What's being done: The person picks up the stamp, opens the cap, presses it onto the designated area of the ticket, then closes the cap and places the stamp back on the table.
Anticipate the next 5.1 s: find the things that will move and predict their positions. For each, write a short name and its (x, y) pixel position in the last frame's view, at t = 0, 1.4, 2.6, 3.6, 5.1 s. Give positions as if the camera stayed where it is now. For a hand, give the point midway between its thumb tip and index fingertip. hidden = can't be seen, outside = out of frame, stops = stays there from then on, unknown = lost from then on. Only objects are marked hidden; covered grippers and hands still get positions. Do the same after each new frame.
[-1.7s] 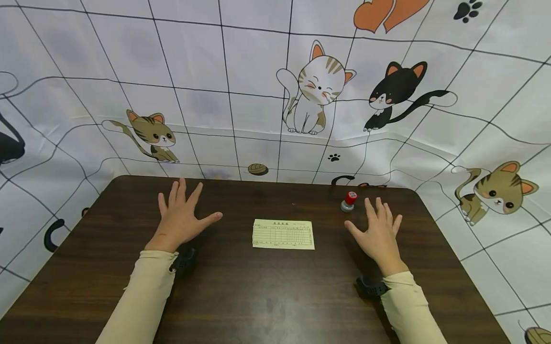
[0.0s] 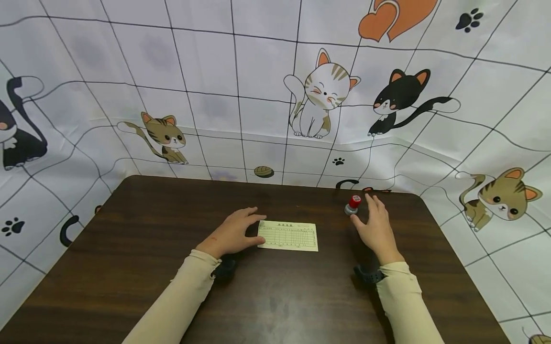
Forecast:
red and gray stamp: (355, 203) (353, 205) (352, 211) (348, 215) (326, 211)
round gray stamp cap: (350, 211) (350, 212) (347, 220) (343, 224) (315, 213)
left hand: (261, 228) (269, 231) (268, 233) (268, 235) (271, 215)
right hand: (356, 205) (348, 206) (347, 207) (342, 211) (325, 210)

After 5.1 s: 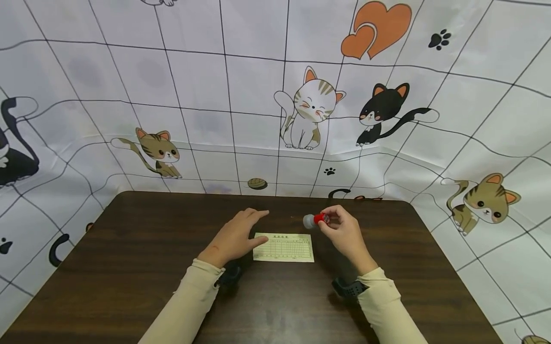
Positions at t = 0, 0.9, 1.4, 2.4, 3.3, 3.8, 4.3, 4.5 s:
red and gray stamp: (319, 219) (298, 226) (290, 232) stops
round gray stamp cap: (308, 222) (285, 227) (276, 233) stops
left hand: (265, 225) (275, 226) (280, 233) stops
right hand: (317, 218) (297, 225) (290, 232) stops

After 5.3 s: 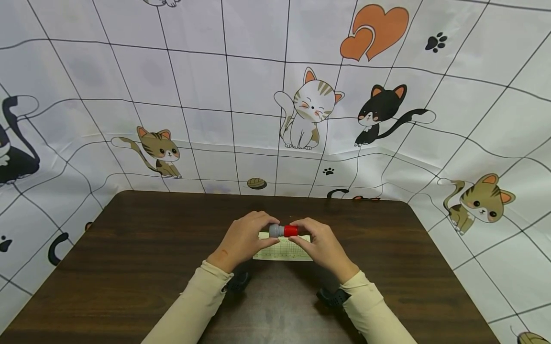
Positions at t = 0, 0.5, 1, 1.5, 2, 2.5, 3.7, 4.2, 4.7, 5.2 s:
red and gray stamp: (289, 231) (288, 231) (290, 230) (292, 226) (300, 219) (301, 217) (307, 212) (309, 212) stops
round gray stamp cap: (274, 230) (272, 230) (272, 229) (269, 225) (264, 219) (262, 218) (255, 214) (252, 212) (245, 217) (233, 218)
left hand: (275, 232) (274, 232) (274, 230) (271, 226) (265, 220) (262, 219) (256, 215) (252, 212) (246, 216) (233, 217)
right hand: (287, 234) (285, 235) (287, 233) (291, 229) (299, 222) (301, 220) (307, 214) stops

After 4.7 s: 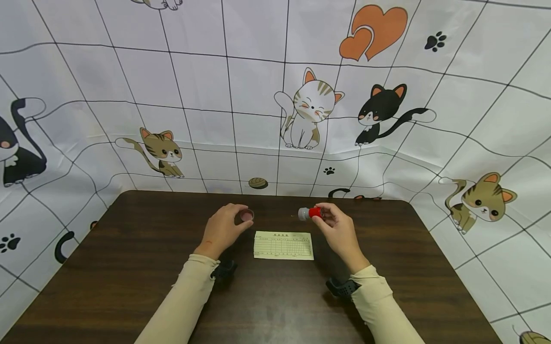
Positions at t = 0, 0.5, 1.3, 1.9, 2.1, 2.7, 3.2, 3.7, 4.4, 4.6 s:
red and gray stamp: (312, 213) (312, 214) (312, 215) (312, 219) (314, 222) (321, 226) (321, 227) (320, 227) (317, 229) (313, 230)
round gray stamp cap: (246, 216) (234, 217) stops
left hand: (248, 215) (234, 217) (231, 218) (250, 233) (259, 242) (266, 248) (268, 245) (269, 241) unknown
right hand: (310, 212) (311, 213) (311, 214) (311, 218) (312, 221) (320, 225) (320, 226) (318, 225) (315, 226) (310, 227)

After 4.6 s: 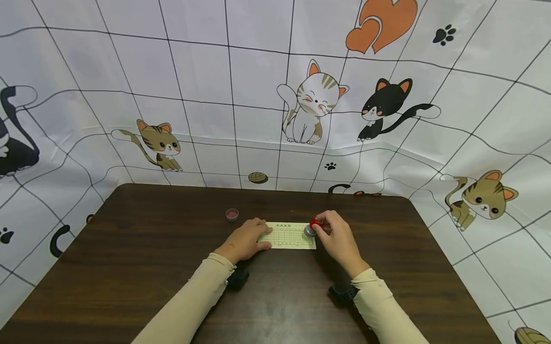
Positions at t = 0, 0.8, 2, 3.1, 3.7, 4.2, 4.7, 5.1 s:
right hand: (310, 224) (302, 225) (299, 232) stops

